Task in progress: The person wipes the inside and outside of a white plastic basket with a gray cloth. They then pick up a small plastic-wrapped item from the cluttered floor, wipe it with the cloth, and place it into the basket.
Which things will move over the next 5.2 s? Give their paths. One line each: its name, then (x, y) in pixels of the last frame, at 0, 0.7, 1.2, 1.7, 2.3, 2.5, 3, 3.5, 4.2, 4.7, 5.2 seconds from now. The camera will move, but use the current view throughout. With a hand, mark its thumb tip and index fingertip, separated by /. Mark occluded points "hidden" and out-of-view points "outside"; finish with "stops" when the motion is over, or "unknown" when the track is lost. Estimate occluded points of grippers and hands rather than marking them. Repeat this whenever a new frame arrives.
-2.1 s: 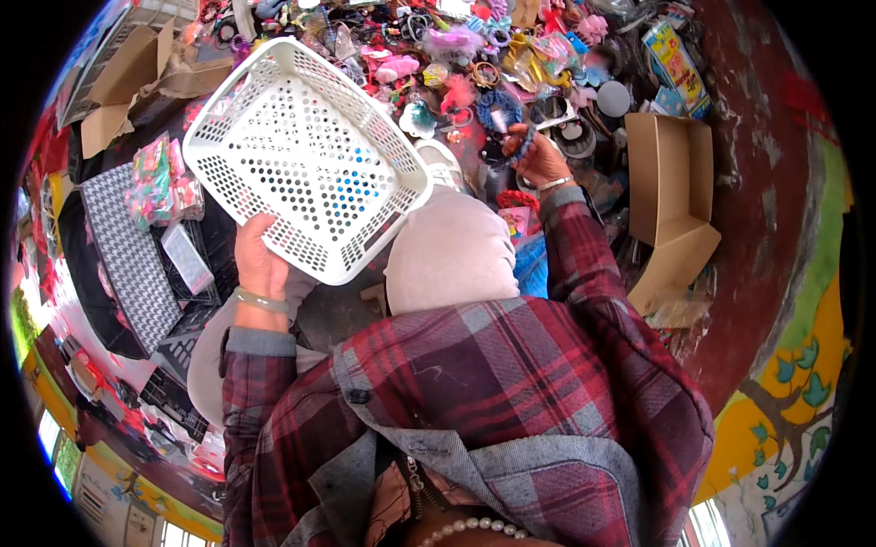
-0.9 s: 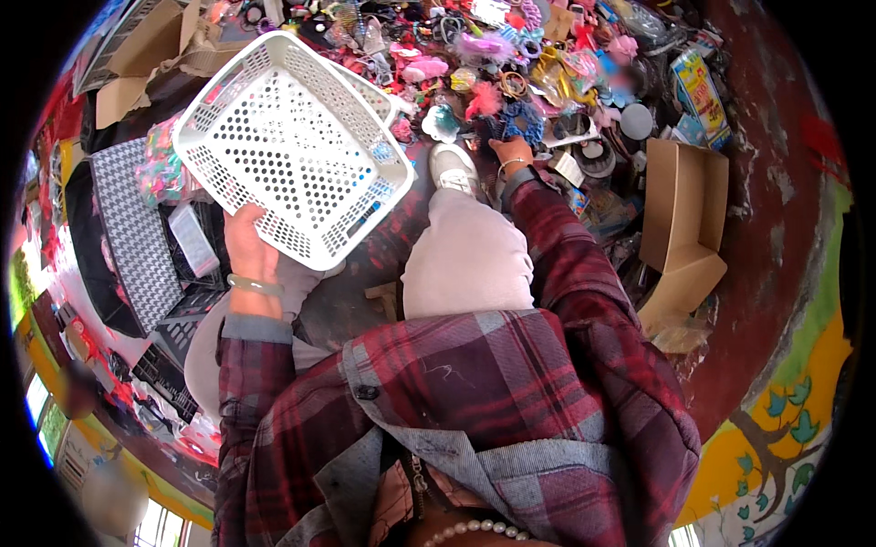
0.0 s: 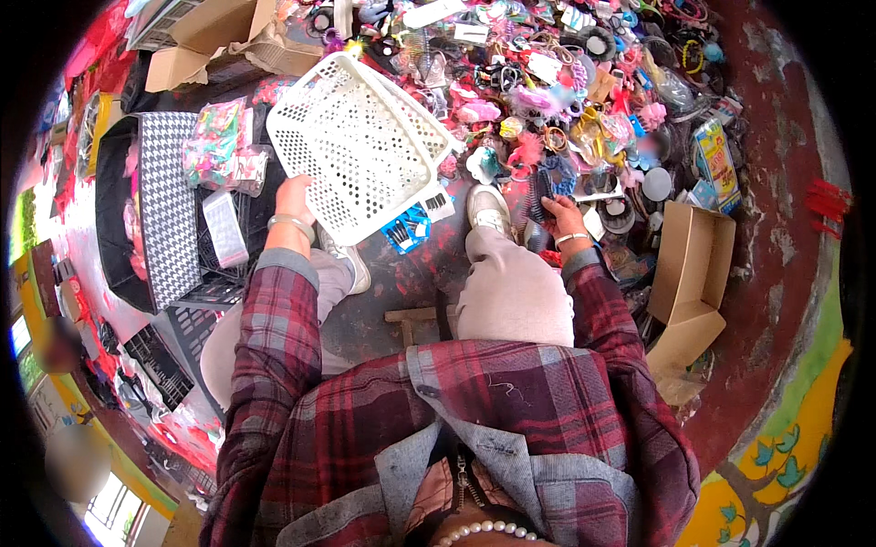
large white perforated plastic basket: (352, 148) (494, 111) (502, 115) stops
black hair comb with navy polka-dot trim: (542, 189) (612, 186) (575, 197) (438, 236) (439, 274) (494, 323) (538, 432) (567, 422) (484, 352) (486, 308) (440, 239)
black hair comb with pale pink trim: (537, 183) (614, 176) (580, 179) (465, 211) (479, 241) (533, 294) (582, 410) (608, 404) (544, 333) (553, 294) (501, 223)
gray cloth: hidden hidden hidden (571, 426) (555, 399) (547, 391) (554, 380) (555, 388) (581, 414) (591, 418) (601, 422)
left hand: (312, 176)/(319, 166) (438, 107)/(414, 90) (575, 134)/(594, 124) (441, 181)/(465, 165) (446, 247)/(464, 217) (517, 300)/(524, 277) (580, 420)/(584, 402) (592, 420)/(605, 398) (523, 337)/(531, 317) (533, 294)/(539, 265) (474, 230)/(480, 201)
right hand: (544, 197)/(547, 194) (618, 194)/(613, 178) (593, 232)/(621, 188) (618, 382)/(616, 375) (549, 406)/(551, 399) (545, 395)/(543, 389) (546, 371)/(542, 368) (544, 386)/(545, 386) (588, 414)/(587, 410) (608, 421)/(598, 420) (608, 423)/(606, 421)

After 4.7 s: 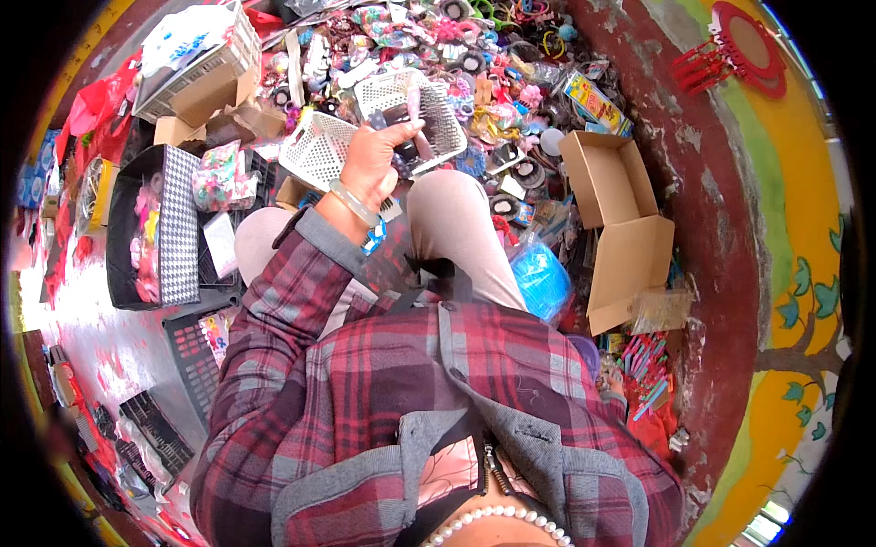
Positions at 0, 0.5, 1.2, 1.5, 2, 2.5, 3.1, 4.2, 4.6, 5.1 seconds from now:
black hair comb with navy polka-dot trim: (396, 145) (371, 144) (377, 157) (370, 162) (354, 150) (299, 105) (315, 127) (309, 127) (301, 128) (297, 127)
black hair comb with pale pink trim: (426, 123) (401, 128) (402, 136) (395, 142) (379, 126) (318, 80) (328, 100) (332, 103) (318, 106) (309, 99)
gray cloth: (599, 370) (610, 369) (613, 373) (609, 374) (664, 212) (318, 91) (327, 77) (348, 86) (320, 97) (325, 90)
left hand: (413, 122)/(411, 111) (386, 132)/(387, 120) (391, 140)/(391, 133) (386, 146)/(384, 140) (367, 128)/(367, 122) (327, 97)/(325, 82) (331, 109)/(323, 95) (327, 112)/(325, 105) (316, 110)/(313, 99) (307, 106)/(306, 98)
right hand: (617, 367)/(608, 370) (619, 370)/(617, 369) (618, 372)/(613, 370) (623, 369)/(612, 370) (674, 207)/(663, 207) (347, 95)/(342, 83) (348, 81)/(352, 70) (375, 70)/(365, 65) (329, 110)/(329, 85) (345, 89)/(345, 75)

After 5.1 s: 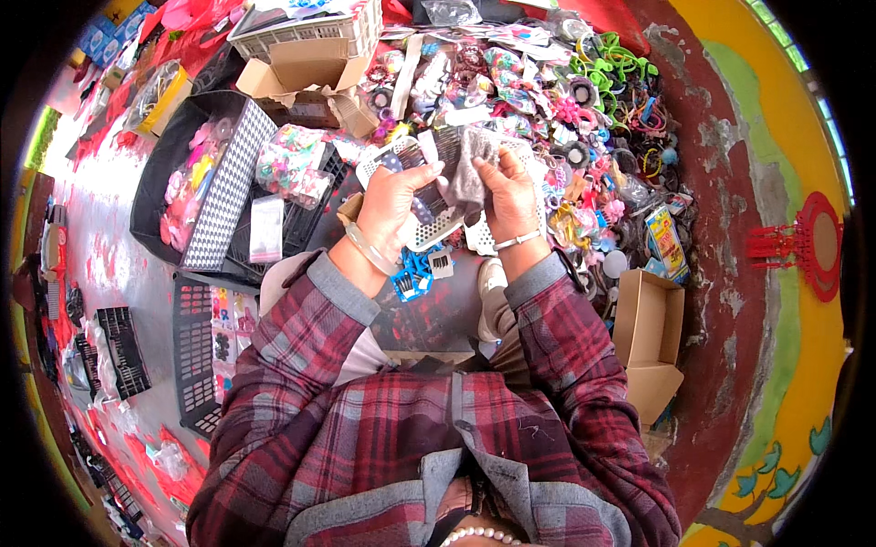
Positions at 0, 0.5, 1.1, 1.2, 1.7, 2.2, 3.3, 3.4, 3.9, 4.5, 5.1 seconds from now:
black hair comb with navy polka-dot trim: (413, 181) (408, 186) (439, 199) (462, 209) (493, 174) (476, 151) (479, 157) (482, 161) (459, 146) (430, 147) (443, 146)
black hair comb with pale pink trim: (441, 156) (440, 166) (441, 188) (454, 196) (479, 179) hidden hidden hidden hidden hidden hidden
gray cloth: (471, 170) (467, 194) (564, 174) (577, 174) (565, 185) (482, 173) (481, 161) (489, 172) (486, 168) (479, 190) (451, 134)
left hand: (436, 164)/(437, 152) (432, 168)/(435, 154) (442, 181)/(443, 180) (461, 186)/(463, 185) (477, 149)/(485, 158) (462, 152)/(469, 146) (460, 154)/(471, 139) (451, 152)/(462, 139) (439, 140)/(449, 128) (403, 112)/(420, 111) (399, 116)/(454, 119)
right hand: (479, 161)/(484, 143) (460, 175)/(453, 160) (596, 152)/(594, 143) (610, 157)/(608, 149) (595, 160)/(591, 153) (517, 148)/(494, 138) (478, 149)/(489, 146) (502, 139)/(498, 140) (475, 154)/(474, 147) (489, 154)/(485, 145) (450, 154)/(450, 126)

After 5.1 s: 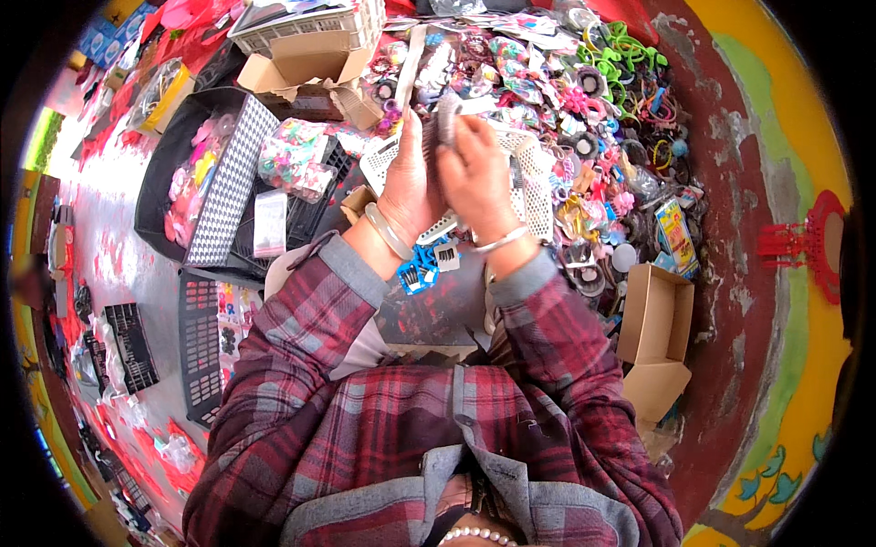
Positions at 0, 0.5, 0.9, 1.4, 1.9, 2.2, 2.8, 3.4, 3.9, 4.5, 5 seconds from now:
black hair comb with navy polka-dot trim: (431, 139) (405, 124) (482, 177) (513, 172) (503, 175) (518, 169) stops
gray cloth: (450, 126) (420, 163) (463, 282) (515, 252) (525, 250) (541, 262) (571, 285) (567, 263) (584, 270) (599, 268) (469, 232)
translucent pink hair comb: hidden hidden hidden hidden hidden hidden hidden hidden (588, 241) (576, 224) (437, 141)
left hand: (395, 108)/(453, 111) (375, 101)/(411, 100) (484, 155)/(483, 163) (511, 155)/(511, 161) (494, 185)/(489, 187) (501, 169)/(502, 165) (502, 169)/(505, 172) (486, 196)/(488, 199) (503, 203)/(506, 205) (563, 223)/(570, 214) (424, 145)/(433, 136)
right hand: (449, 147)/(449, 118) (422, 183)/(407, 165) (490, 294)/(471, 276) (542, 273)/(529, 251) (550, 275)/(536, 255) unknown

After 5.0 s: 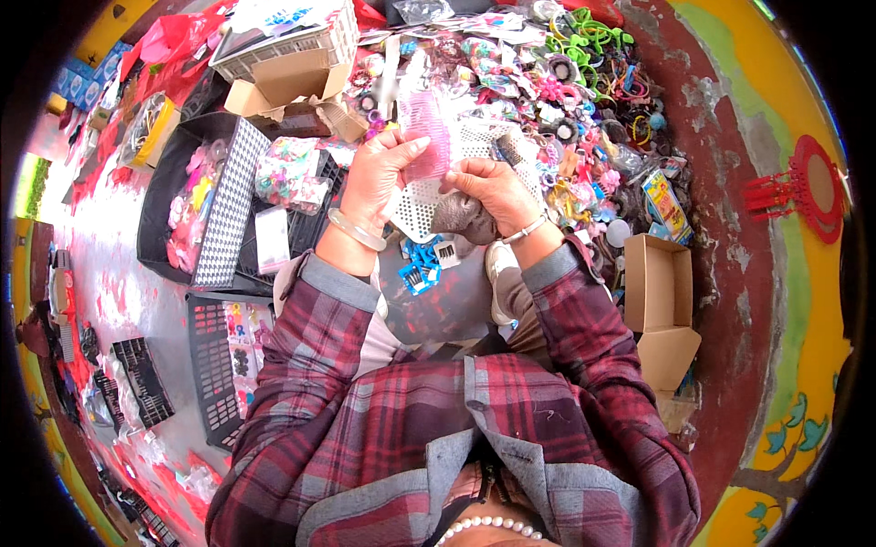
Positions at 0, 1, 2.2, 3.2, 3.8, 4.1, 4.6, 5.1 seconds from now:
gray cloth: (465, 215) (478, 217) (538, 252) (549, 232) (557, 227) stops
translucent pink hair comb: (426, 135) (411, 155) (487, 155) (483, 151) stops
left hand: (415, 140)/(421, 131) (366, 118)/(387, 120) (476, 154)/(478, 149) (473, 155)/(464, 149) (494, 158)/(488, 157) (500, 153)/(500, 154) (486, 157)/(486, 156) (499, 180)/(501, 182)
right hand: (451, 175)/(447, 179) (460, 185)/(451, 184) (530, 243)/(516, 232) (544, 231)/(530, 224) (557, 227)/(542, 223) stops

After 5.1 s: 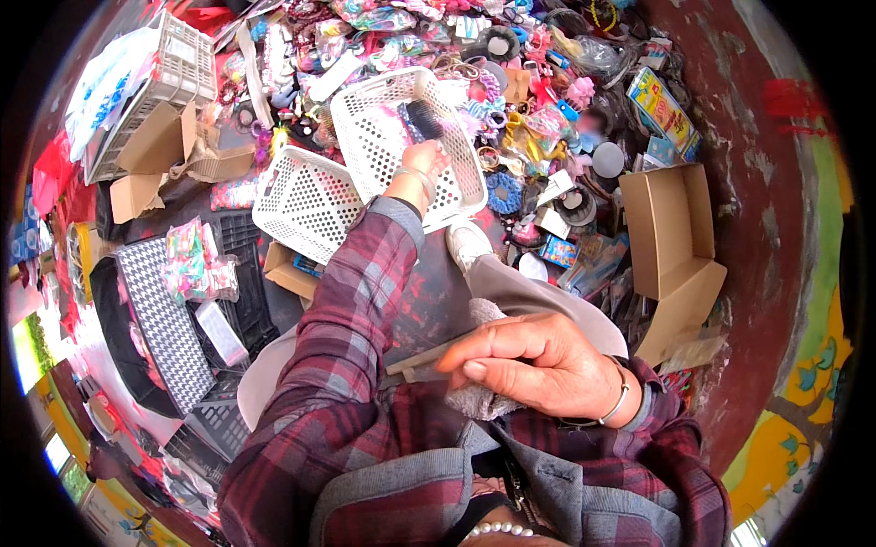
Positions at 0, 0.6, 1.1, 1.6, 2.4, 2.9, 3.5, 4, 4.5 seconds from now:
gray cloth: (482, 380) (647, 280) (586, 260) (564, 261) (371, 289) (248, 266) (301, 248) (350, 208) (298, 292)
plain black hair comb: hidden hidden hidden (551, 244) (237, 281) (247, 295) (274, 245) (260, 253) (230, 247)
left hand: (432, 144)/(436, 144) (422, 138)/(424, 141) (334, 188)/(347, 181) (337, 284)/(349, 275) (206, 275)/(226, 235) (247, 294)/(253, 257) (292, 263)/(287, 232) (249, 264)/(247, 249) (227, 262)/(230, 251)
right hand: (474, 373)/(449, 368) (719, 252)/(695, 230) (565, 260)/(563, 255) (554, 248)/(555, 242) (309, 196)/(289, 175) (241, 258)/(216, 231) (281, 234)/(281, 224) (343, 125)/(316, 137) (254, 274)/(259, 261)

